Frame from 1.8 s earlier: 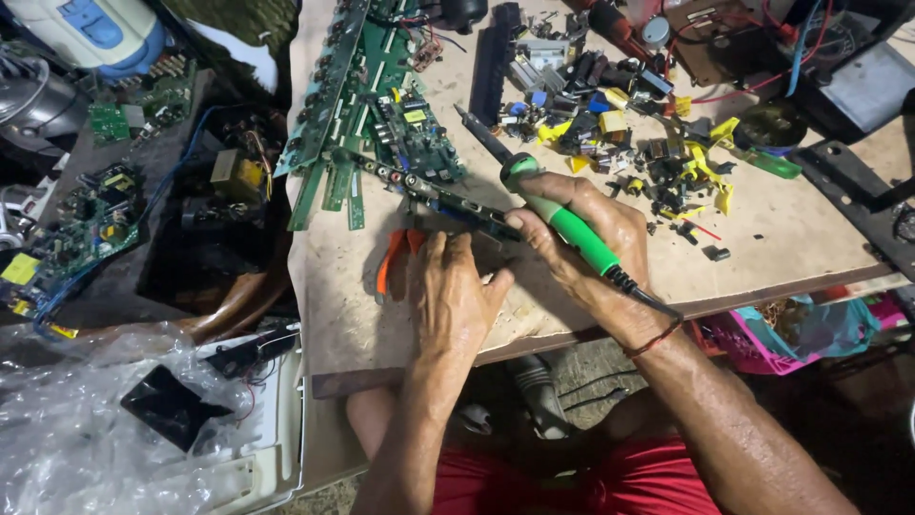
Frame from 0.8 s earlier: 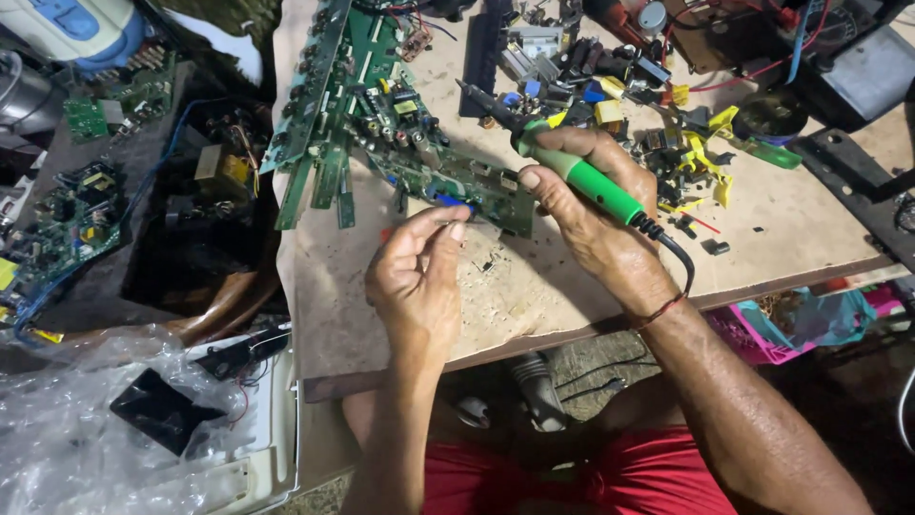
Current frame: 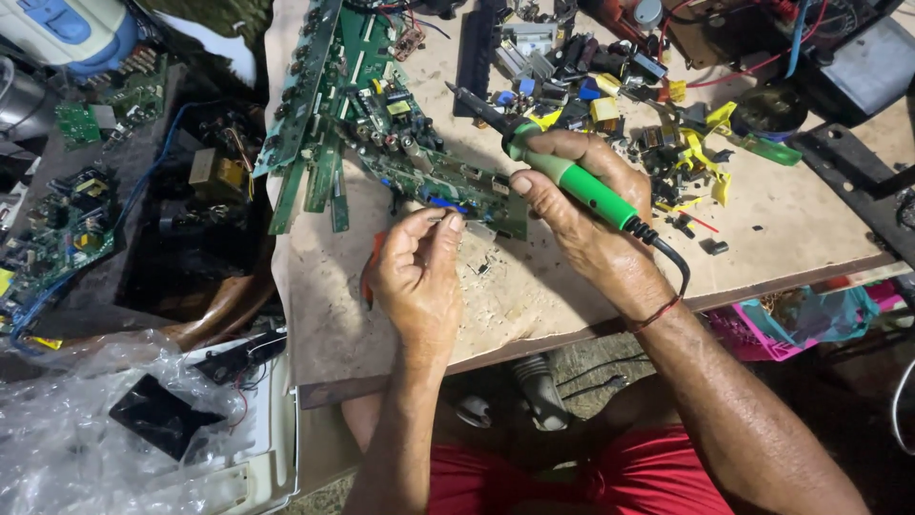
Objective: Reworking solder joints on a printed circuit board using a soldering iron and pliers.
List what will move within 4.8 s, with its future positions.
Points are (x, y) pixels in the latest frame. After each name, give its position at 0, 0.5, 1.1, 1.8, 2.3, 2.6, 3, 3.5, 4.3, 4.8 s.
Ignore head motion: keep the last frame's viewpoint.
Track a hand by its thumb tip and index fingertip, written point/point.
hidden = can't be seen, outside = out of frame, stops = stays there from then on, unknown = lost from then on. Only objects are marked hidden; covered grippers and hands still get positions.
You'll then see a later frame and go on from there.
green soldering iron: (546, 159) (544, 167) (548, 153) (554, 143) (551, 147) (549, 149) (547, 168) (543, 175) (502, 298) (608, 334)
green circuit board with ports: (443, 183) (439, 186) (442, 180) (445, 174) (446, 169) (449, 171) (440, 185) (441, 192) (410, 238) (415, 249)
thin metal pick tool: hidden (457, 236) (464, 226) (450, 201) hidden hidden hidden hidden hidden hidden
left hand: (457, 216)/(446, 210) (463, 232)/(452, 224) (459, 231)/(447, 226) (461, 214)/(454, 208) (465, 189)/(465, 186) (473, 183)/(472, 183) (470, 206)/(470, 202) (471, 219)/(476, 214) (446, 298)/(464, 283) (445, 312)/(438, 322)
right hand: (519, 171)/(537, 133) (515, 178)/(533, 140) (523, 156)/(540, 121) (530, 147)/(546, 115) (525, 150)/(541, 116) (523, 155)/(539, 119) (515, 173)/(532, 135) (504, 186)/(524, 143) (471, 309)/(481, 272) (616, 350)/(609, 324)

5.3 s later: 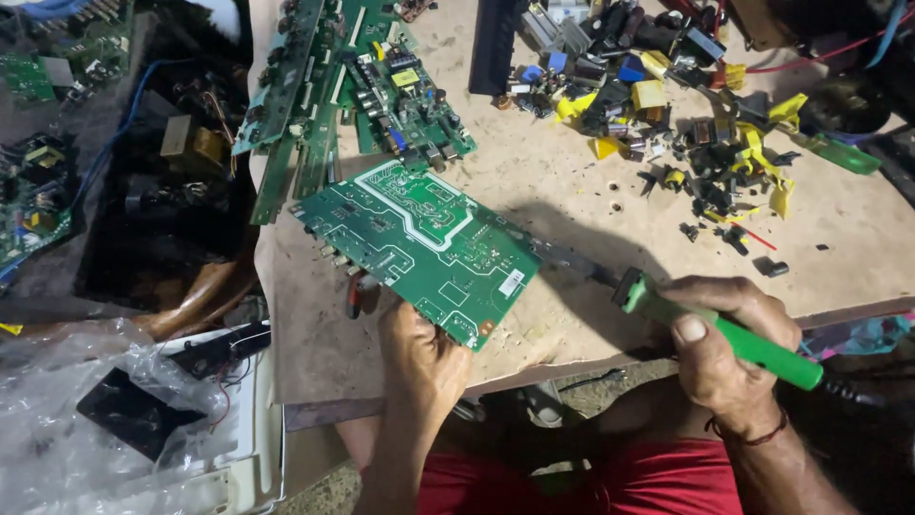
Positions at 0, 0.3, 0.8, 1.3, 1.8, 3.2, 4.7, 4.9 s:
green soldering iron: (669, 310) (645, 330) (640, 326) (641, 322) (641, 319) (644, 316) stops
left hand: (453, 313)/(453, 339) (473, 298)/(466, 313) (476, 303)/(471, 308) (486, 303)/(471, 308) (486, 307)/(476, 307) (486, 306)/(479, 301) (493, 311)/(479, 304) (491, 312)/(480, 300)
right hand: (685, 313)/(672, 295) (667, 337)/(655, 328) (652, 337)/(643, 327) (655, 329)/(644, 320) (654, 331)/(646, 320) (662, 325)/(653, 307) (664, 309)/(654, 300) (664, 310)/(653, 299)

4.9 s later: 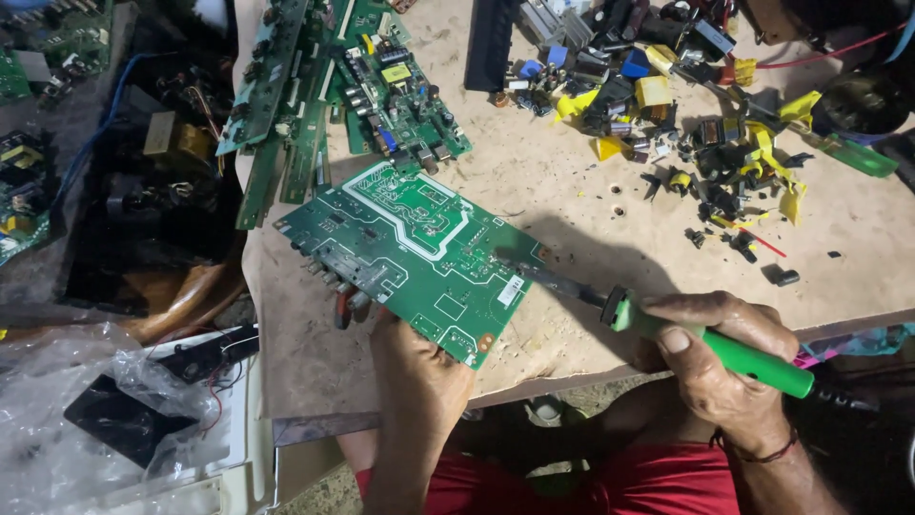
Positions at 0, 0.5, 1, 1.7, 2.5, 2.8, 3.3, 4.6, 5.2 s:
green soldering iron: (648, 323) (649, 320) (644, 317) (645, 316) (649, 317) (649, 317) (650, 320) (582, 309) (505, 294)
green circuit board with ports: (409, 259) (411, 259) (412, 259) (411, 259) (410, 259) (411, 258) (411, 257) (412, 252) (389, 204)
left hand: (486, 323)/(475, 311) (486, 318)/(480, 314) (488, 315)/(483, 316) (488, 318)/(481, 311) (486, 318)/(482, 313) (486, 321)/(481, 314) (484, 323)/(480, 314) (487, 313)/(468, 295) (444, 275)/(452, 270)
right hand: (669, 324)/(657, 310) (668, 322)/(655, 308) (663, 322)/(652, 305) (663, 321)/(651, 305) (669, 320)/(656, 307) (667, 318)/(655, 308) (669, 322)/(657, 308) (548, 368)/(564, 312) (498, 321)/(487, 302)

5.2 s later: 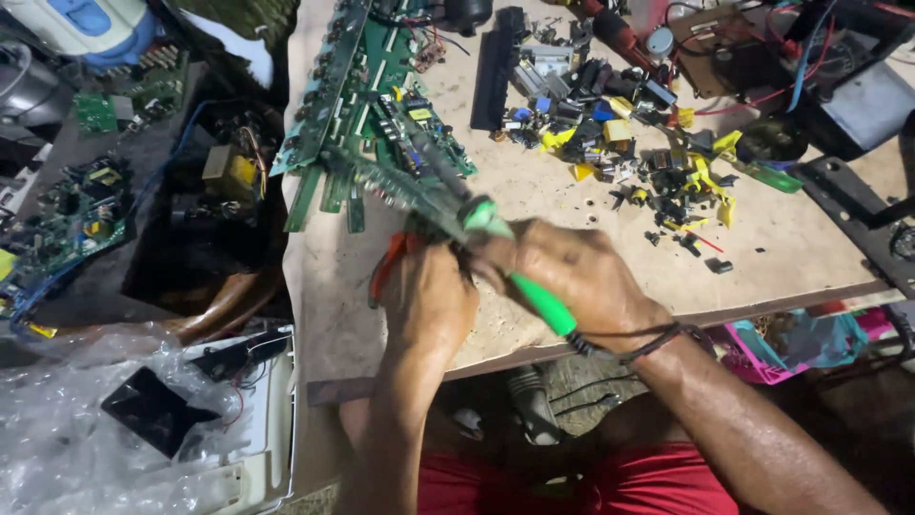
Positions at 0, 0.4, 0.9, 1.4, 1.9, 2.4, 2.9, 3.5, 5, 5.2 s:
green soldering iron: (500, 255) (555, 180) (575, 157) (580, 149) (572, 162) (591, 211) (608, 269) (622, 298) (608, 301) (610, 301)
green circuit board with ports: (415, 197) (450, 176) (463, 166) (468, 156) (465, 162) (452, 189) (444, 195) (437, 210) stops
left hand: (453, 260)/(459, 258) (470, 247)/(472, 236) (462, 226)/(478, 219) (470, 213)/(487, 222) (474, 224)/(485, 210) (485, 219)/(470, 220) (455, 237)/(454, 244) (446, 261)/(448, 265) (446, 262)/(452, 260) (447, 262)/(453, 257)
right hand: (496, 275)/(487, 260) (519, 190)/(530, 152) (540, 167)/(557, 128) (543, 161)/(564, 119) (534, 177)/(560, 131) (581, 225)/(574, 194) (616, 275)/(599, 263) (631, 300)/(616, 292) (613, 306)/(597, 302) (612, 305)/(598, 300)

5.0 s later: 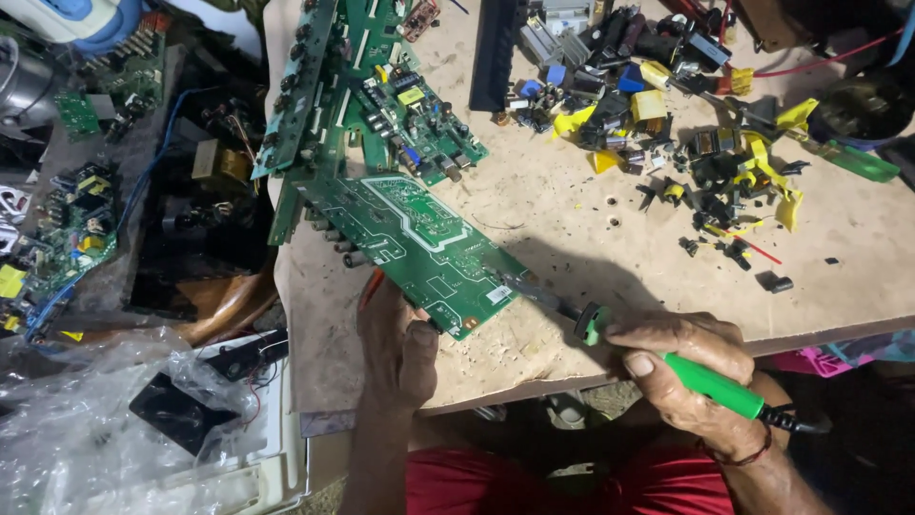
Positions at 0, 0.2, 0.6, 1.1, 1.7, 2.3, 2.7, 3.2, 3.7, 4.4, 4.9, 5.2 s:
green soldering iron: (629, 343) (631, 345) (641, 335) (536, 203) (583, 129) (588, 123) (605, 107) (601, 124) (607, 125) (604, 169) (556, 199) (535, 208)
green circuit board with ports: (415, 248) (415, 248) (416, 241) (452, 191) (465, 179) (473, 175) (474, 173) (466, 178) (463, 197) (465, 211) (437, 208) (425, 211)
thin metal pick tool: hidden hidden hidden (459, 260) (462, 260) (490, 263) (460, 275) (456, 281) (442, 304) (448, 311) (413, 323) (393, 275)
left hand: (421, 325)/(440, 300) (422, 324)/(441, 297) (436, 305)/(447, 275) (466, 250)/(458, 245) (480, 260)/(457, 239) (508, 255)/(491, 235) (471, 285)/(439, 251) (443, 304)/(439, 287) (426, 325)/(429, 307) (436, 325)/(437, 308) (416, 319)/(407, 318) (388, 284)/(374, 283)
right hand: (634, 352)/(616, 341) (633, 352)/(617, 340) (640, 346)/(627, 326) (514, 231)/(510, 191) (541, 152)/(556, 111) (554, 144)/(568, 99) (567, 132)/(587, 85) (554, 164)/(587, 91) (551, 167)/(599, 101) (561, 199)/(603, 134) (519, 236)/(551, 180) (500, 249)/(532, 190)

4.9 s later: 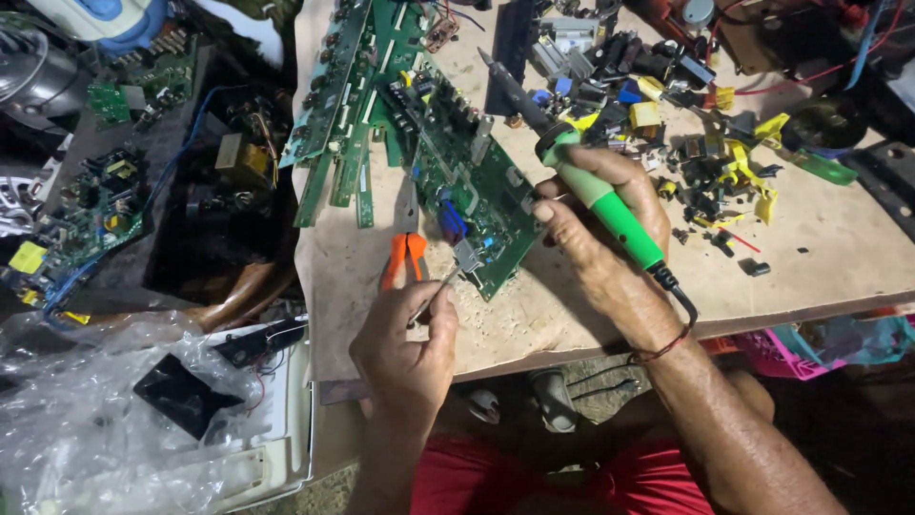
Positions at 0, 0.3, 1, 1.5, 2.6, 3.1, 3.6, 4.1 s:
green soldering iron: (576, 175) (558, 182) (551, 187) (545, 190) (532, 200) (527, 200) (498, 223) (595, 304)
green circuit board with ports: (473, 180) (464, 182) (458, 185) (451, 184) (445, 184) (441, 184) (416, 196) (412, 216)
thin metal pick tool: (440, 289) (429, 240) hidden hidden hidden hidden hidden hidden
left hand: (442, 287)/(436, 284) (423, 249)/(413, 246) (445, 214)/(410, 189) (456, 220)/(432, 191) (446, 226)/(450, 229) (440, 229)/(450, 222) (434, 228)/(442, 225) (414, 241)/(422, 249)
right hand: (544, 206)/(573, 158) (527, 217)/(557, 167) (517, 224)/(546, 172) (512, 226)/(542, 174) (497, 227)/(522, 175) (495, 229)/(517, 179) (464, 258)/(487, 202) (595, 325)/(589, 295)

